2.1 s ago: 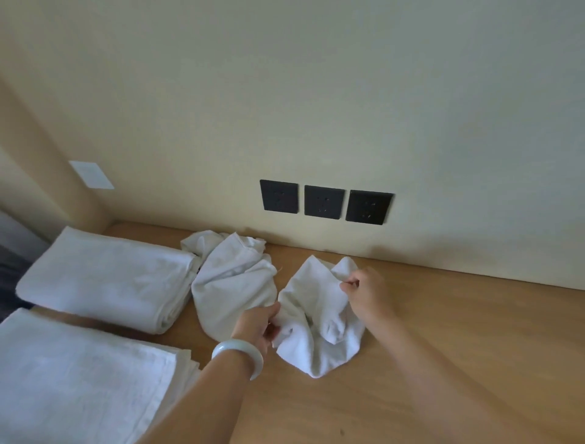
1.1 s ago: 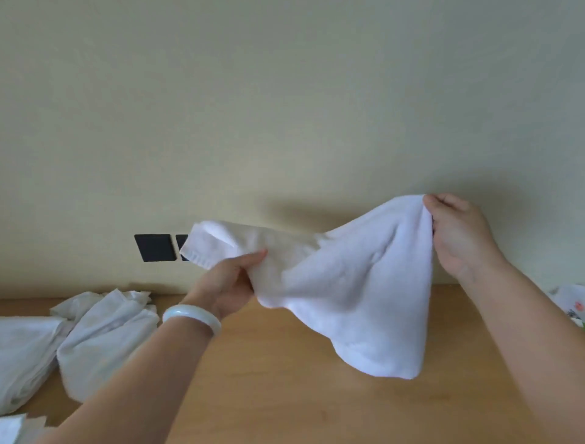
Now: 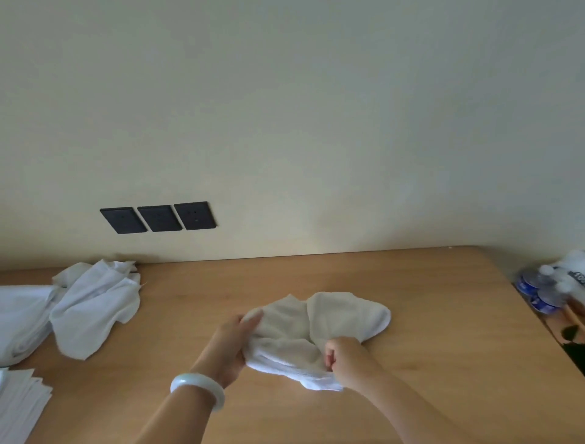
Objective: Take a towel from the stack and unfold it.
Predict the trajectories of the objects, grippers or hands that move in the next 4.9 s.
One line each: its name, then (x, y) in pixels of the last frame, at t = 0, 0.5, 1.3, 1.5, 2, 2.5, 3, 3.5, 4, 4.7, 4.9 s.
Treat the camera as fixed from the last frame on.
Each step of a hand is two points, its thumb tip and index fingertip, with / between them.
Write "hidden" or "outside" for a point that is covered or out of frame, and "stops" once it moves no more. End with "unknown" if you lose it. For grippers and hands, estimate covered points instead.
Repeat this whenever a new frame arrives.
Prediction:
white hand towel: (311, 337) (291, 367) (284, 328) (281, 346) (240, 331) (229, 327) (215, 345) (208, 350) (208, 351) (215, 287) (217, 280)
left hand: (265, 319)/(266, 324) (216, 345)/(220, 344) (183, 357)/(185, 362) (172, 377)/(178, 385) (223, 275)/(234, 279) (219, 282)/(217, 299) (214, 280)/(222, 268) (212, 287)/(215, 275) (217, 292)/(228, 284) (137, 203)/(141, 205) (127, 204)/(135, 208)
right hand: (340, 359)/(329, 363) (333, 343)/(326, 345) (389, 322)/(389, 321) (398, 345)/(396, 353) (270, 271)/(271, 281) (248, 281)/(247, 298) (225, 279)/(219, 281) (212, 281)/(212, 286) (220, 287)/(220, 289) (343, 273)/(337, 284) (333, 241)/(325, 239)

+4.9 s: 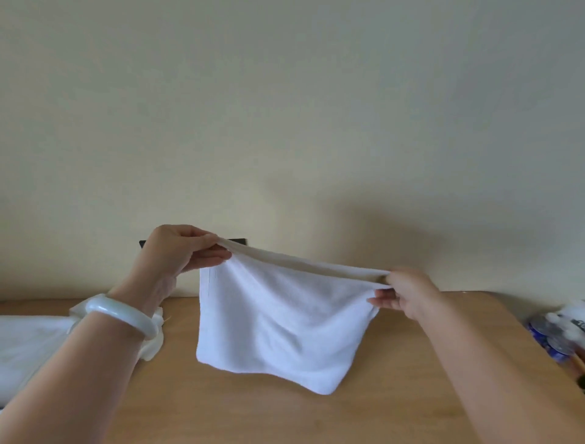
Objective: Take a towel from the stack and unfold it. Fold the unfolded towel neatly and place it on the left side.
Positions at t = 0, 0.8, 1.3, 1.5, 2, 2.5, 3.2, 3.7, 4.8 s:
white hand towel: (283, 316) (299, 268) (305, 379) (306, 392) (308, 405) (309, 406) (305, 399) (304, 403) (304, 406)
left hand: (214, 241)/(217, 245) (223, 209)/(223, 216) outside/(215, 429) outside outside outside outside outside (234, 434)/(222, 428)
right hand: (383, 282)/(375, 280) (390, 234)/(390, 227) outside/(388, 440) outside outside outside outside/(361, 431) outside outside

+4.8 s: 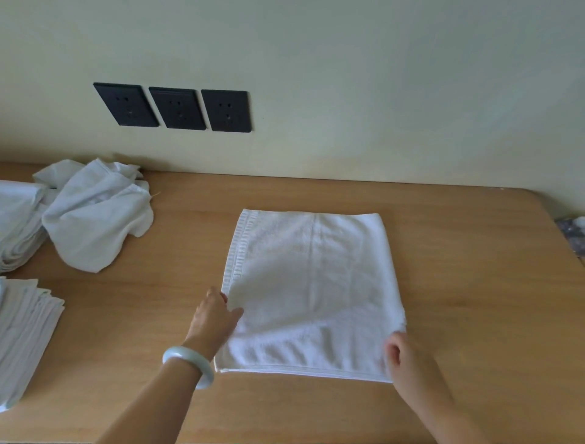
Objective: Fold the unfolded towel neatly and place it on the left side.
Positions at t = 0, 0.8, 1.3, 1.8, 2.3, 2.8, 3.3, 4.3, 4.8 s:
white hand towel: (313, 288) (309, 287) (309, 279) (308, 267) (306, 265) (305, 267) (312, 270) (310, 274) (313, 277)
left hand: (240, 309)/(227, 303) (224, 257)/(225, 262) (230, 251)/(231, 258) (235, 210)/(236, 216) (258, 206)/(248, 209) (247, 202)/(238, 191) (286, 229)/(275, 208) (410, 353)/(409, 337) (332, 355)/(329, 339)
right hand: (392, 354)/(390, 358) (391, 265)/(387, 272) (380, 246)/(386, 256) (375, 221)/(379, 224) (364, 210)/(367, 212) (371, 203)/(375, 195) (364, 216)/(362, 202) (367, 232)/(369, 210) (310, 243)/(299, 226)

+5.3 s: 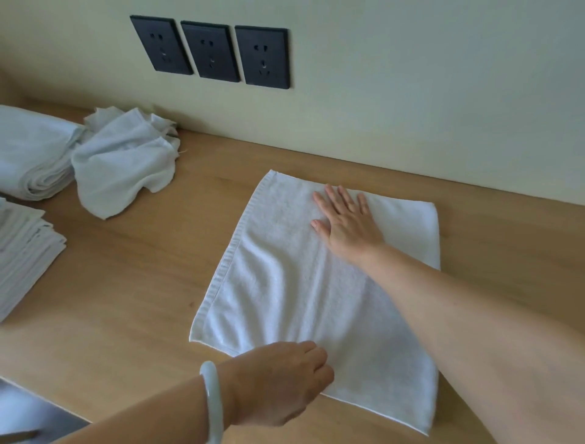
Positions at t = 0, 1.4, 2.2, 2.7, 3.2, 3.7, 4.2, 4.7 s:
left hand: (301, 397)/(306, 385) (238, 353)/(227, 348) (332, 235)/(329, 207) (299, 199)/(284, 173) (281, 220)/(269, 194) (237, 266)/(229, 236) (262, 300)/(265, 264) (275, 382)/(292, 335)
right hand: (315, 219)/(316, 191) (258, 241)/(256, 211) (339, 232)/(357, 210) (404, 212)/(439, 197) (407, 236)/(443, 222) (416, 296)/(450, 290) (372, 329)/(394, 297) (346, 405)/(356, 350)

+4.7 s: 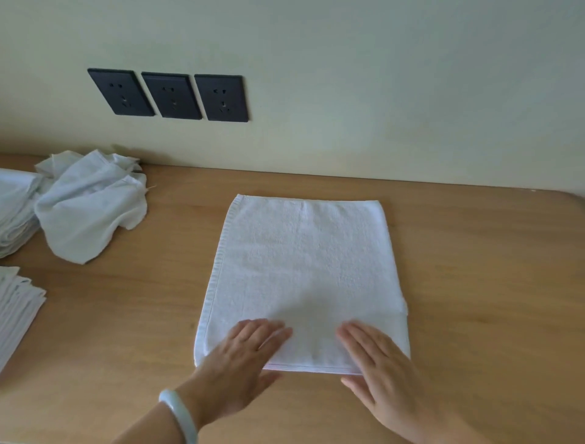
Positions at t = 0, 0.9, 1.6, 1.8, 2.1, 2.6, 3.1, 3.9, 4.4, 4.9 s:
white hand towel: (304, 282) (302, 279) (312, 309) (313, 309) (312, 308) (311, 306) (311, 306) (297, 307) stops
left hand: (282, 373)/(288, 331) (217, 347)/(244, 336) (227, 263)/(234, 266) (231, 257)/(232, 271) (229, 250)/(225, 270) (290, 300)/(294, 269) (252, 280)/(240, 252) (402, 316)/(404, 281) (363, 305)/(360, 274) (227, 278)/(218, 250)
right hand: (342, 375)/(342, 330) (414, 356)/(382, 338) (393, 265)/(402, 283) (394, 265)/(404, 284) (398, 262)/(405, 293) (324, 295)/(335, 272) (394, 283)/(406, 265) (418, 358)/(422, 372) (401, 296)/(390, 277) (361, 285)/(377, 271)

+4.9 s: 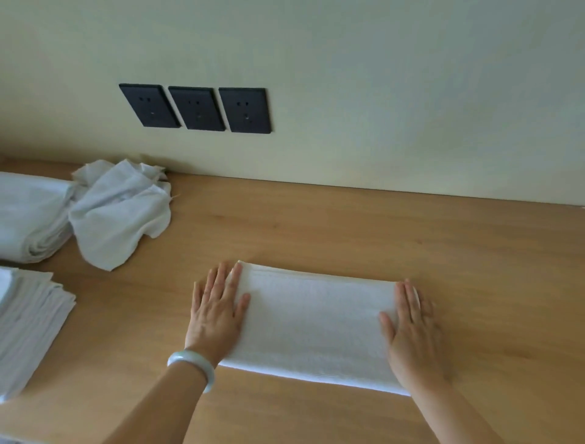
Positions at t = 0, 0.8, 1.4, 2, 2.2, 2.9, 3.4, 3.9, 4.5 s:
white hand towel: (318, 327) (320, 325) (320, 325) (320, 323) (320, 323) (325, 320) (332, 314) (312, 292) (26, 316)
left hand: (246, 293)/(237, 263) (255, 278)/(259, 266) (251, 259)/(249, 261) (255, 293)/(247, 261) (269, 304)/(260, 269) (248, 325)/(249, 329) (249, 283)/(244, 290) (205, 266)/(200, 268) outside
right hand: (385, 308)/(403, 292) (319, 287)/(318, 282) (327, 285)/(328, 279) (369, 301)/(385, 284) (361, 310)/(379, 286) (407, 333)/(433, 318) (404, 312)/(407, 301) (405, 245)/(406, 254) (117, 257)/(139, 258)

